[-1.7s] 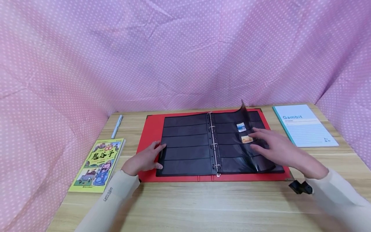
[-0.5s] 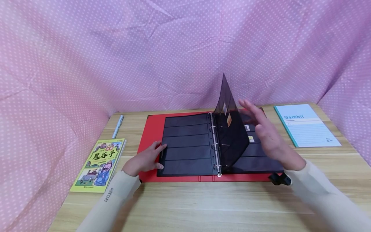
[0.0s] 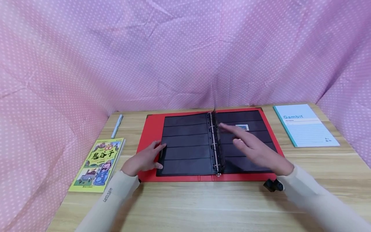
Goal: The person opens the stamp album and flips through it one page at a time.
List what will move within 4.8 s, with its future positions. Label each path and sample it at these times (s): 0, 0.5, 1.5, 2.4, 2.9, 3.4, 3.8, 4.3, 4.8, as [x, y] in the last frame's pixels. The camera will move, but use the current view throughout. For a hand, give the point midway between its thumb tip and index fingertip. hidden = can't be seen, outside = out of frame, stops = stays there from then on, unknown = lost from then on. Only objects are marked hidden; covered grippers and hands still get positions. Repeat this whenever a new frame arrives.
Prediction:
black album page with blue and orange stamps: [217, 132] [193, 128] [195, 140] stops
left hand: [162, 158] [156, 142] [172, 152] [172, 152] [172, 152] [171, 152] [171, 153] [170, 152] [168, 153]
right hand: [226, 134] [215, 156] [215, 149] [215, 149] [213, 149] [214, 148] [213, 148] [212, 148] [210, 148]

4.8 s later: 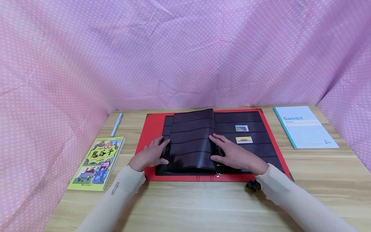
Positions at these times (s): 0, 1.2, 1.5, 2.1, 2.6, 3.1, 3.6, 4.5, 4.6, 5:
black album page with blue and orange stamps: [192, 140] [189, 140] [186, 143] stops
black album page with green and yellow stamps: [245, 141] [245, 141] [245, 141] [245, 141] [245, 141] [245, 141] [244, 141] [234, 139] [235, 136] [233, 128]
left hand: [167, 152] [165, 155] [165, 159] stops
right hand: [209, 148] [205, 152] [204, 153] [234, 145] [261, 150] [261, 147] [261, 143] [248, 139] [250, 134] [257, 120]

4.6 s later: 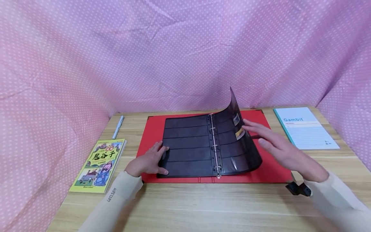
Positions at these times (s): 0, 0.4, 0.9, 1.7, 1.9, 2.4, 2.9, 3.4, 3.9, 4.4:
black album page with green and yellow stamps: [235, 137] [234, 129] [224, 130] [194, 131] [193, 135] [195, 141] stops
left hand: [166, 162] [167, 162] [166, 162] [163, 154] [160, 141] [174, 149] [173, 152] [172, 152] [171, 151] [169, 151]
right hand: [250, 135] [257, 121] [237, 129] [215, 159] [214, 161] [213, 162] [217, 153] [216, 153] [215, 152] [211, 152]

